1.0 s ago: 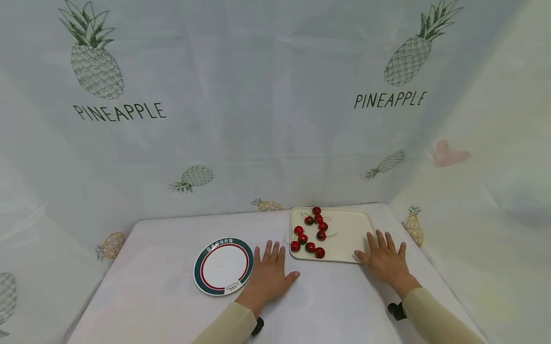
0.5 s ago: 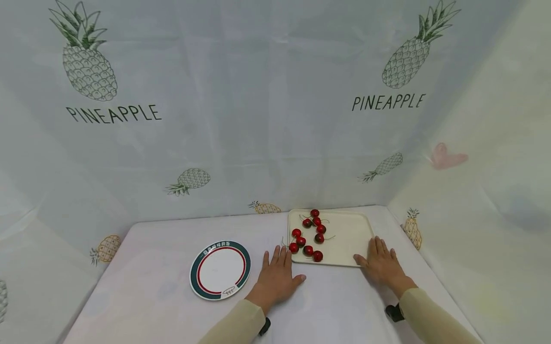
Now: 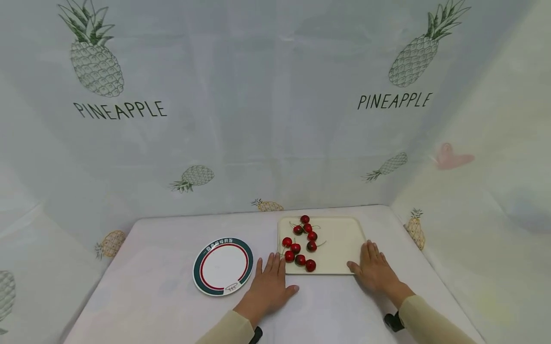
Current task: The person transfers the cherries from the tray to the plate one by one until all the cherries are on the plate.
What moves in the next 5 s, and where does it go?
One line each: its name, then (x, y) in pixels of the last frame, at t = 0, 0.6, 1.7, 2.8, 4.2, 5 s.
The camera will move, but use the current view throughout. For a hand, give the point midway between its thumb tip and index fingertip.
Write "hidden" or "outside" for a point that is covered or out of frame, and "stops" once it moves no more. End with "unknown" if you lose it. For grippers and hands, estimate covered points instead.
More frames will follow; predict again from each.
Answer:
cream rectangular tray: (323, 246) (310, 257) stops
left hand: (292, 277) (279, 298) (241, 290) (192, 261) (199, 273) (200, 271)
right hand: (361, 256) (350, 268) (350, 273) unknown

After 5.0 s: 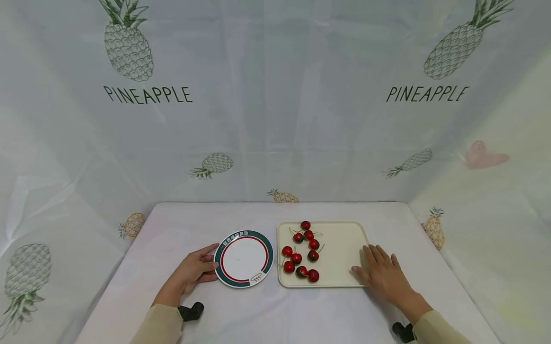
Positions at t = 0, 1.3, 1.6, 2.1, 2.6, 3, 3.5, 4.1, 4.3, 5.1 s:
red cherry: (313, 255) (313, 255) (312, 254) (312, 255) (307, 246) (288, 239) (255, 244) (235, 254) (232, 253) (227, 253)
right hand: (363, 261) (330, 250) (332, 252) (332, 254) (328, 249) (308, 242) (273, 246) (251, 256) (249, 256) (243, 256)

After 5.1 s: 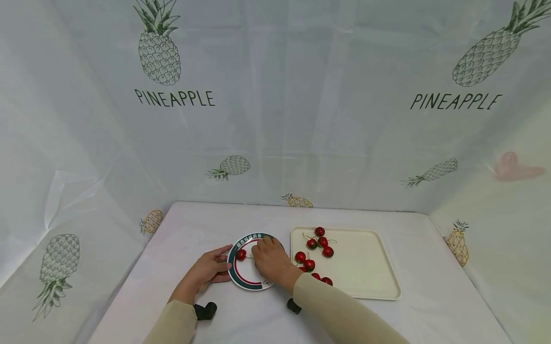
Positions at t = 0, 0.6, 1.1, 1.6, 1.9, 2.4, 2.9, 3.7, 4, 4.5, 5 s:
red cherry: (323, 242) (323, 242) (323, 242) (323, 242) (323, 242) (323, 242) (321, 241) (320, 234) (315, 234) (298, 235) (269, 241)
right hand: (257, 259) (263, 254) (311, 242) (338, 243) (341, 244) (341, 245) (339, 243) (338, 235) (334, 234) (314, 235) (283, 241)

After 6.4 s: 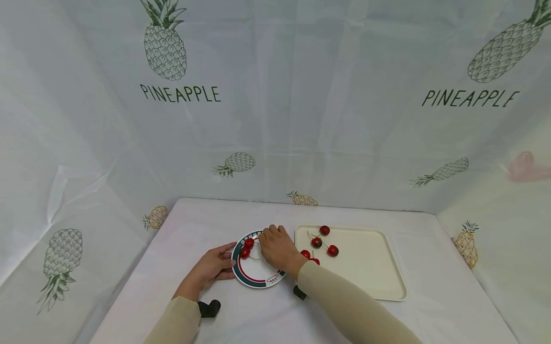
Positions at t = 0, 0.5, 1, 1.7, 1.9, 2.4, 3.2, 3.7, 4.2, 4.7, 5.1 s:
red cherry: (332, 250) (332, 250) (332, 250) (332, 250) (332, 250) (332, 250) (332, 250) (337, 249) (337, 250) (334, 245) (332, 237)
right hand: (263, 245) (265, 244) (290, 240) (323, 242) (325, 242) (341, 239) (347, 241) (342, 243) (351, 245) (354, 246) (356, 244)

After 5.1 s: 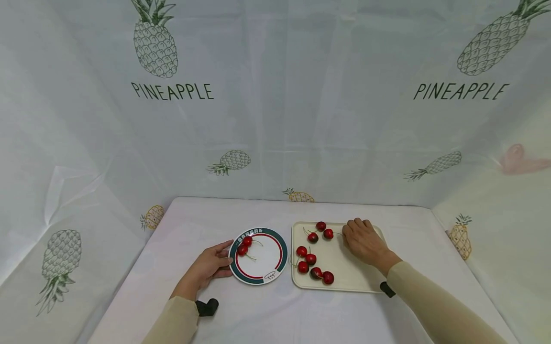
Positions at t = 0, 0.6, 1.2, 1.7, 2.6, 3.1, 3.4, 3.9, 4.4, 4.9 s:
red cherry: (328, 233) (320, 231) (296, 227) (270, 231) (256, 234) stops
right hand: (352, 240) (343, 237) (316, 233) (288, 236) (272, 240) (271, 242) (273, 240) (290, 232) (307, 235) (319, 238)

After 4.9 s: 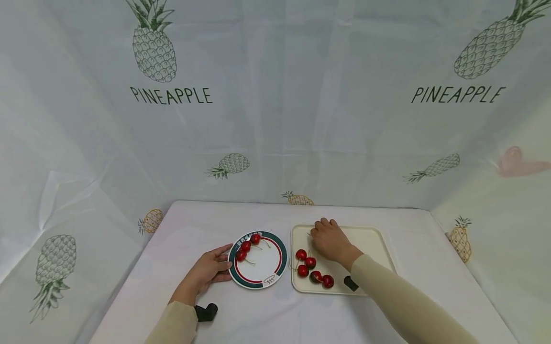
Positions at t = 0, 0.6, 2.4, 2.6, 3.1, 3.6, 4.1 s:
red cherry: hidden hidden (335, 248) (334, 248) (329, 241) (316, 238) (300, 239)
right hand: (319, 241) (337, 247) (359, 258) (358, 256) (351, 250) (338, 246) (320, 245)

